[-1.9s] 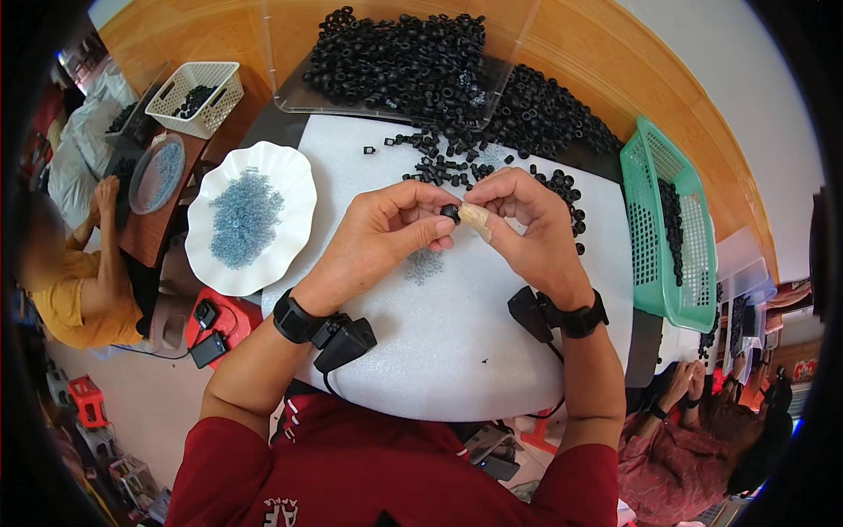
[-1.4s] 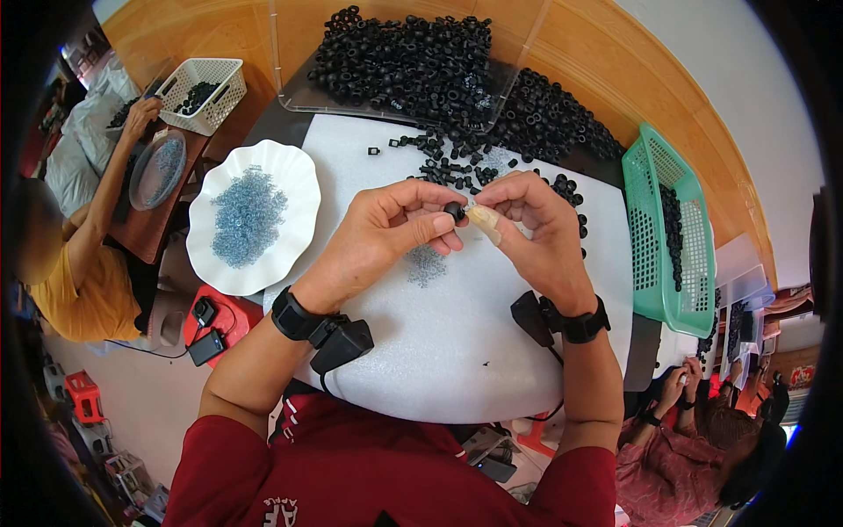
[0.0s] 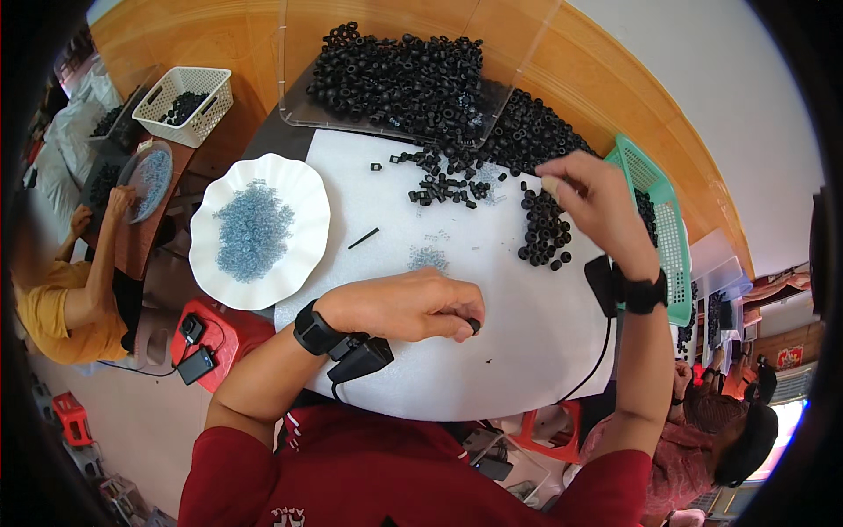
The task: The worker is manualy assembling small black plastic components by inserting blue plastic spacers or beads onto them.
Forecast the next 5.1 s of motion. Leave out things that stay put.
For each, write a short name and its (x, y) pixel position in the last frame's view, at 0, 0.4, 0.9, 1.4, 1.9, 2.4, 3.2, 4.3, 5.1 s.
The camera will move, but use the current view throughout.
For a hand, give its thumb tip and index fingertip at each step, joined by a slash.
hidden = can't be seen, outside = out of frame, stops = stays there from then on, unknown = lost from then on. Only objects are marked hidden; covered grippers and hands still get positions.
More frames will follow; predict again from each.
round black plastic cap: (473, 325) (468, 323) (470, 320) (472, 269) (434, 195) (440, 201) (434, 195) (453, 223) (456, 228)
small black square insert: hidden hidden hidden hidden (476, 187) (470, 199) (461, 194) (460, 225) (465, 229)
left hand: (471, 337)/(474, 325) (466, 336)/(469, 325) (469, 334)/(471, 322) (471, 275)/(478, 267) (433, 204)/(442, 190) (439, 206)/(446, 191) (431, 200)/(442, 186) (452, 230)/(458, 218) (455, 237)/(465, 222)
right hand: (555, 186)/(548, 172) (488, 154)/(486, 149) (479, 175)/(475, 170) (463, 178)/(464, 168) (484, 195)/(470, 180) (481, 205)/(467, 188) (472, 200)/(462, 189) (475, 231)/(469, 218) (477, 226)/(450, 237)

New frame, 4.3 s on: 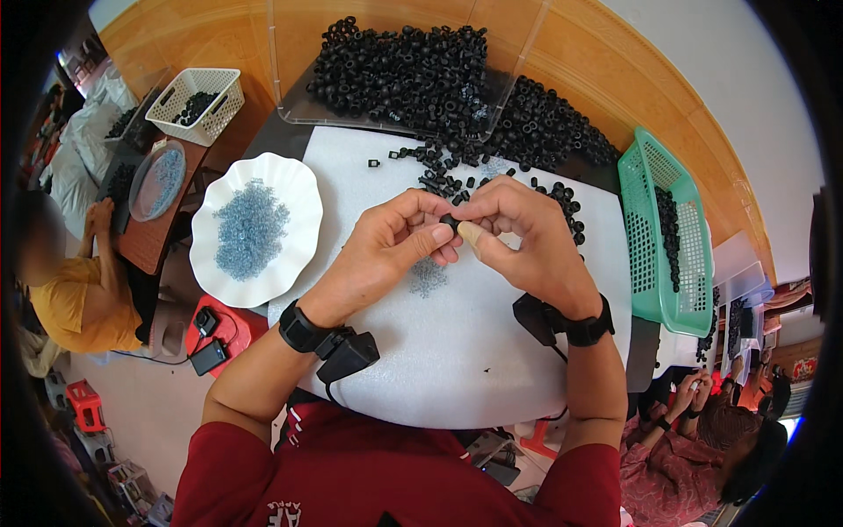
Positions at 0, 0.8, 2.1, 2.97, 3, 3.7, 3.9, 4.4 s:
small black square insert: (457, 224) (461, 229) (465, 218) (467, 233) (469, 235) (472, 237) (461, 234) hidden
left hand: (448, 230)/(456, 216) (450, 237)/(462, 221) (448, 234)/(462, 194) (451, 241)/(472, 206) (452, 243)/(473, 207) (460, 247)/(477, 208) (450, 244)/(471, 203) (449, 230)/(459, 180)
right hand: (473, 231)/(467, 217) (473, 226)/(447, 237) (476, 223)/(470, 221) (472, 236)/(448, 224) (471, 236)/(445, 226) (486, 235)/(447, 228) (476, 233)/(445, 230) (465, 211)/(450, 216)

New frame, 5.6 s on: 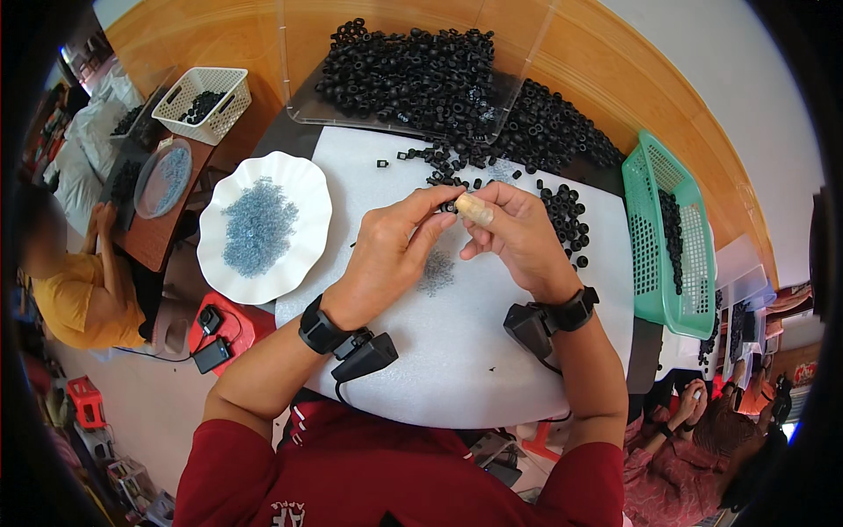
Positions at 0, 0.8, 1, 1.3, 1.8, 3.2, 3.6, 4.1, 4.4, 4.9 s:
round black plastic cap: (448, 207) (449, 206) (448, 205) (449, 205) (456, 218) (466, 244) (467, 229) (463, 224) (464, 228) (467, 239)
left hand: (447, 219)/(458, 192) (451, 221)/(454, 194) (451, 221)/(455, 192) (450, 222)/(455, 195) (455, 233)/(462, 204) (464, 258)/(482, 221) (460, 240)/(473, 208) (459, 237)/(470, 208) (461, 241)/(476, 207) (463, 248)/(479, 220)
right hand: (468, 200)/(463, 209) (470, 205)/(463, 204) (474, 207)/(462, 204) (478, 209)/(462, 205) (480, 221)/(473, 222) (492, 248)/(445, 240) (497, 227)/(447, 227) (492, 226)/(481, 229) (489, 229)/(483, 227) (486, 237)/(478, 237)

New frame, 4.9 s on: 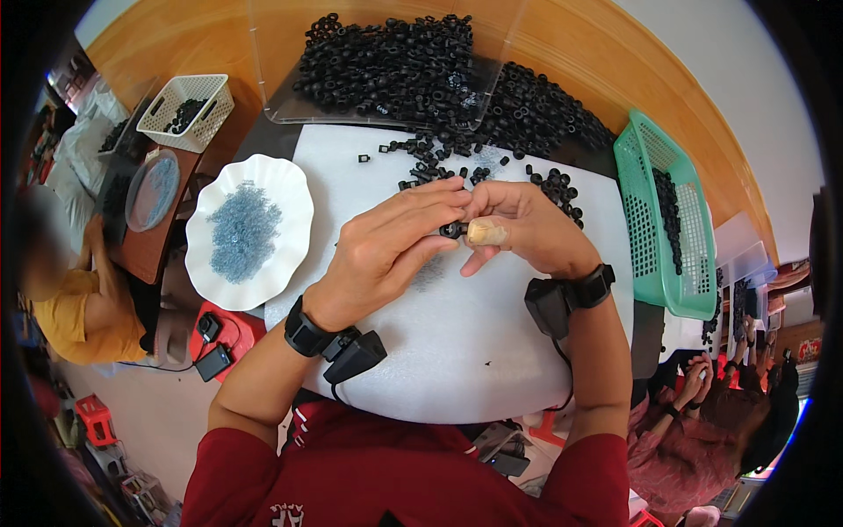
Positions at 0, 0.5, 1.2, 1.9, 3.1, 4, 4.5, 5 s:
round black plastic cap: (452, 231) (442, 239) (672, 136) hidden hidden hidden hidden hidden
round black plastic cap: hidden hidden hidden hidden hidden (452, 212) (444, 207) (385, 161)
left hand: (448, 240)/(462, 210) (442, 248)/(459, 214) (431, 216)/(438, 165) (420, 207)/(428, 164) (435, 217)/(449, 184) (433, 213)/(449, 193) (441, 226)/(452, 195) (393, 172)/(382, 158)
right hand: (471, 227)/(463, 227) (459, 238)/(421, 229) (683, 141)/(667, 117) (543, 182)/(539, 175) (531, 189)/(529, 178) (471, 226)/(450, 191) (459, 212)/(449, 166) (444, 285)/(424, 279)

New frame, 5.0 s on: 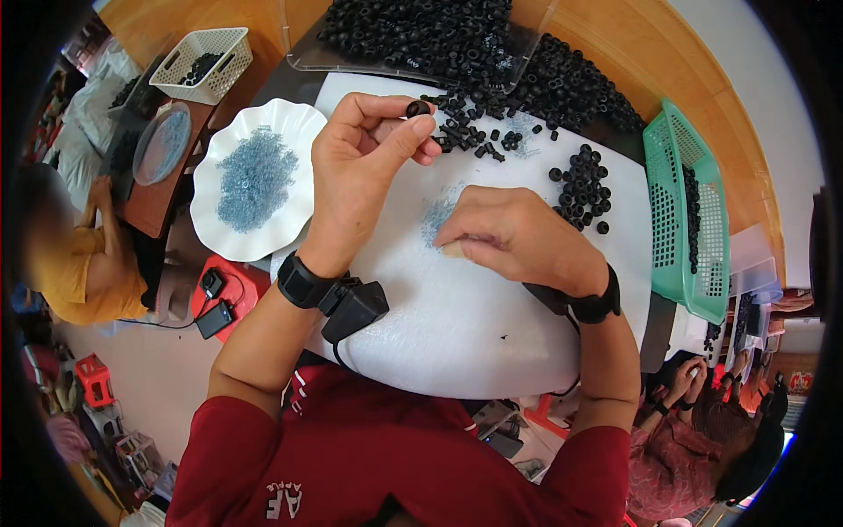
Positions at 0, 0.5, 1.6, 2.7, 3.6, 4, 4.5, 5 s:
round black plastic cap: (418, 109) (429, 120) (465, 159) (474, 175) (467, 162) (469, 165) (474, 179) (488, 295)
tiny translucent blue spacer: hidden hidden (498, 147) (485, 159) (475, 158) hidden hidden hidden
left hand: (426, 122)/(415, 107) (435, 127)/(421, 113) (465, 173)/(470, 152) (475, 184)/(478, 169) (465, 171)/(471, 154) (468, 178)/(473, 159) (469, 194)/(476, 173) (482, 303)/(493, 290)
right hand: (467, 249)/(447, 240) (464, 239)/(451, 225) (513, 149)/(503, 154) (497, 153)/(487, 153) (492, 167)/(481, 154) (501, 164)/(492, 150) (493, 180)/(487, 173) (501, 179)/(496, 168)

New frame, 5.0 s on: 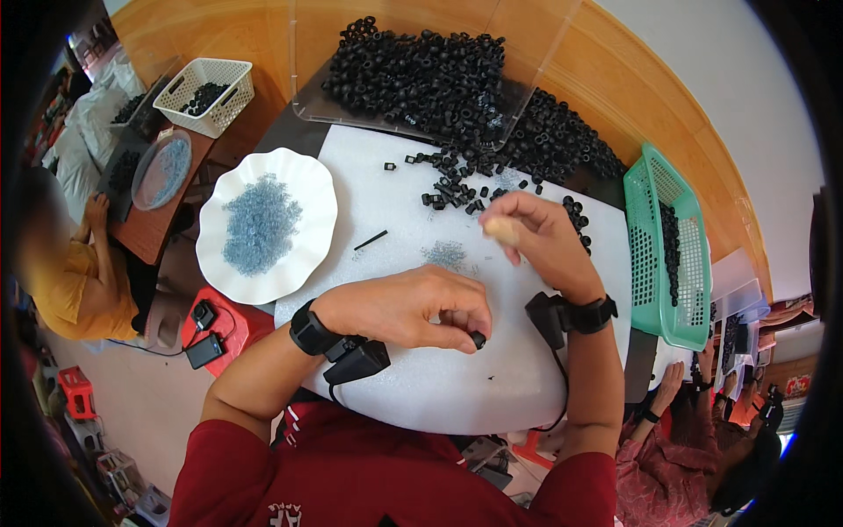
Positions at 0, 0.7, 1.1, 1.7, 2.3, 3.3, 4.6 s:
round black plastic cap: (477, 340) (480, 323) (463, 232) (464, 227) (464, 225) (467, 245) (473, 237)
small black square insert: hidden hidden (494, 198) (485, 207) (486, 220) (478, 247) (486, 240)
left hand: (472, 347)/(482, 335) (472, 334)/(478, 322) (466, 250)/(470, 232) (464, 242)/(469, 220) (463, 236)/(466, 217) (466, 251)/(472, 241) (472, 250)/(487, 226)
right hand: (489, 234)/(484, 223) (477, 223)/(473, 220) (500, 206)/(492, 191) (500, 209)/(489, 196) (497, 227)/(489, 211) (489, 251)/(481, 236) (500, 236)/(461, 233)

